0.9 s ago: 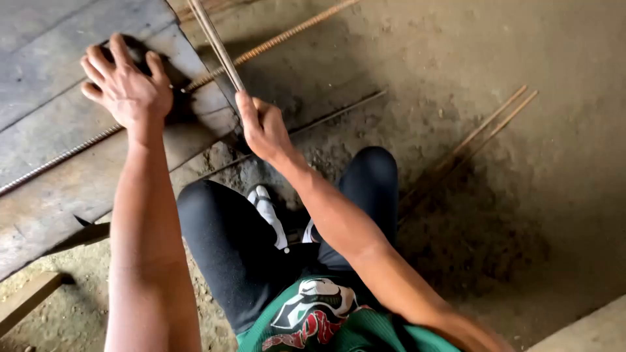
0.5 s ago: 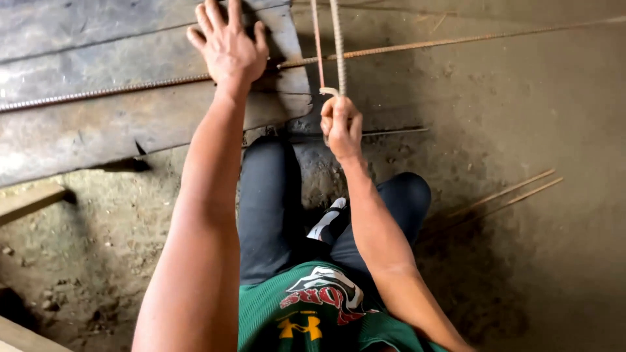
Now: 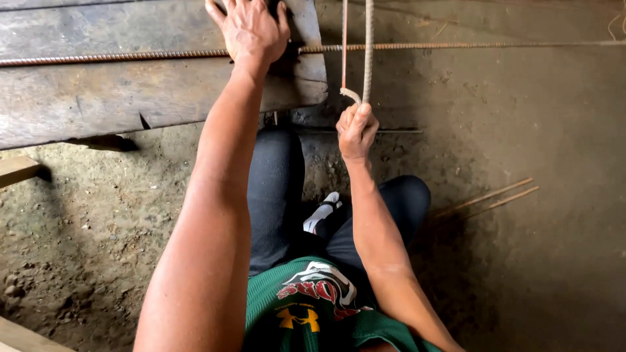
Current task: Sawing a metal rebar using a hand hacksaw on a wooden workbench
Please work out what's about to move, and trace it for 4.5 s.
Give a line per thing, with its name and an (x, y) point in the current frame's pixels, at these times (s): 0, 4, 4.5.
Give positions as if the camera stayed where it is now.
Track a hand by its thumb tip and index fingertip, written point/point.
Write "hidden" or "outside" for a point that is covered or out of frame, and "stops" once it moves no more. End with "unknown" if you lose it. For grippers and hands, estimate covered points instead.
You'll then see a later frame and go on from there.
hacksaw with bent rebar frame: (358, 41) (375, 82) (375, 17)
right hand: (365, 106)/(354, 129) (383, 174)/(372, 183) (389, 105)/(387, 85)

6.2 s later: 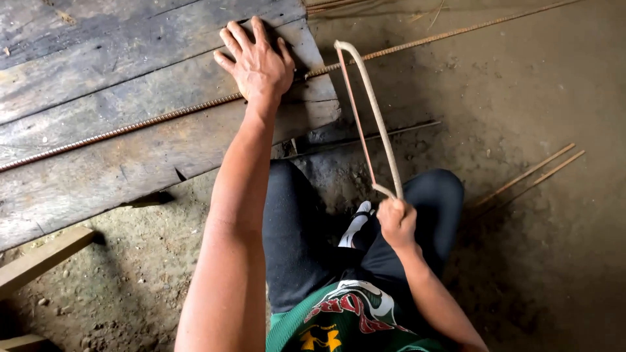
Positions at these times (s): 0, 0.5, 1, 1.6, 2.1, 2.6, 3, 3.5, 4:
hacksaw with bent rebar frame: (371, 121) (355, 55) (342, 19) (353, 66) (363, 106) (342, 18) (349, 45) (371, 120) (353, 37)
right hand: (400, 198)/(396, 205) (373, 135)/(367, 142) (363, 96)/(351, 100) (375, 140)/(365, 161) (385, 183)/(372, 167) (364, 97)/(359, 121) (371, 133)/(376, 119) (396, 196)/(399, 200) (394, 124)/(386, 115)

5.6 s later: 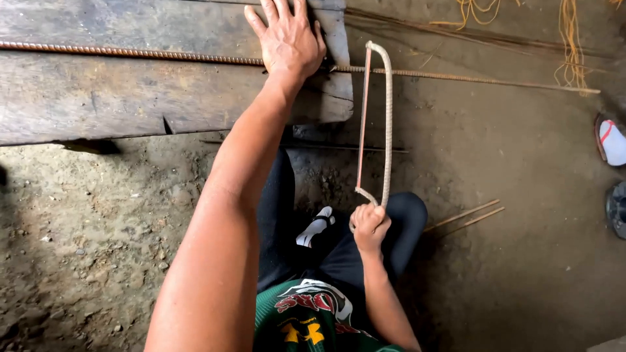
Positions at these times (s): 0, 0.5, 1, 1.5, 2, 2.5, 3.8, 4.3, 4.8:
hacksaw with bent rebar frame: (377, 125) (381, 70) (389, 52) (380, 110) (379, 113) (378, 6) (376, 21) (371, 87) (370, 113)
left hand: (316, 26)/outside (314, 20)/outside (319, 20)/outside (319, 22)/outside (320, 23)/outside (310, 8)/outside (310, 16)/outside stops
right hand: (378, 207)/(369, 218) (386, 153)/(375, 143) (386, 128)/(383, 121) (388, 196)/(377, 197) (382, 194)/(375, 204) (398, 108)/(381, 107) (380, 94)/(371, 102) (378, 173)/(372, 173) (369, 192)/(364, 201)

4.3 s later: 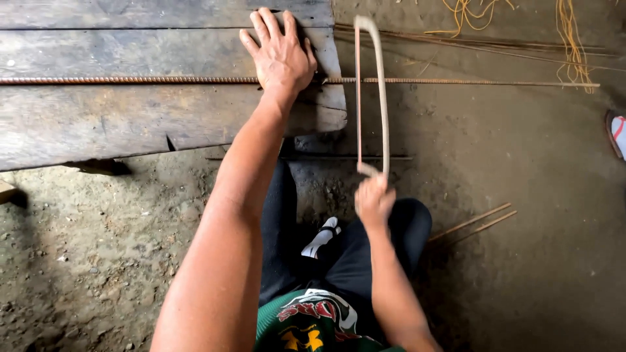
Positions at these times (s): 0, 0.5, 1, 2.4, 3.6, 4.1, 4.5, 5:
hacksaw with bent rebar frame: (372, 100) (373, 125) (381, 49) (375, 76) (368, 78) (365, 81) (363, 78) (376, 70)
left hand: (306, 42)/(285, 12) (308, 42)/(288, 13) (318, 48)/(298, 20) (310, 45)/(290, 19) (220, 279)/(210, 269) (256, 167)/(254, 157) (275, 81)/(270, 67) (286, 82)/(266, 71)
right hand: (385, 183)/(379, 183) (376, 202)/(372, 211) (374, 132)/(364, 148) (370, 154)/(371, 173) (371, 141)/(361, 151) (367, 140)/(368, 146) (373, 145)/(375, 136) (394, 150)/(377, 166)

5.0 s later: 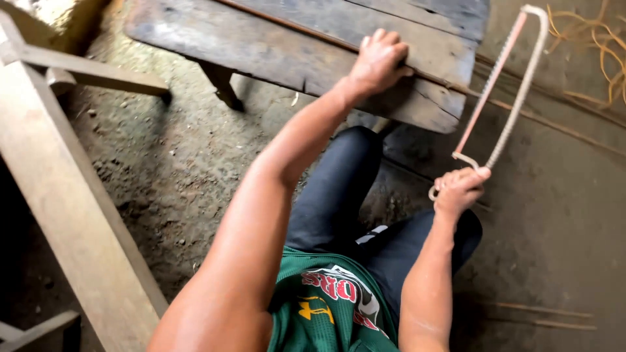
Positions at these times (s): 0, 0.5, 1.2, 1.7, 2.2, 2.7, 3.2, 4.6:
hacksaw with bent rebar frame: (503, 93) (499, 104) (495, 122) (499, 121) (495, 121) (491, 125) (470, 118) (484, 127)
left hand: (411, 74)/(399, 58) (434, 57)/(441, 31) (450, 60)/(457, 39) (447, 62)/(454, 44) (448, 60)/(445, 53) (446, 58)/(442, 52) (451, 66)/(465, 38) (452, 63)/(458, 42)
right hand: (486, 176)/(460, 184) (470, 184)/(472, 171) (473, 192)/(449, 208) (474, 190)/(449, 208) (472, 192)/(447, 209) (469, 197)/(444, 212) (434, 202)/(427, 211) (445, 200)/(426, 198)

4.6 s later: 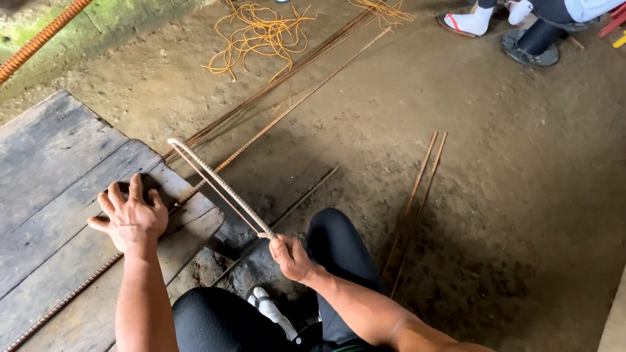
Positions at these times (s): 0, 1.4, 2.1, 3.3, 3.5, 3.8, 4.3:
hacksaw with bent rebar frame: (222, 189) (222, 188) (220, 188) (249, 203) (187, 146) (220, 170) (185, 135)
right hand: (274, 243)/(269, 254) (282, 237)/(289, 256) (276, 239)/(286, 255) (302, 257)/(306, 259) (241, 197)/(248, 205) (274, 222)/(277, 218) (242, 178)/(244, 189)

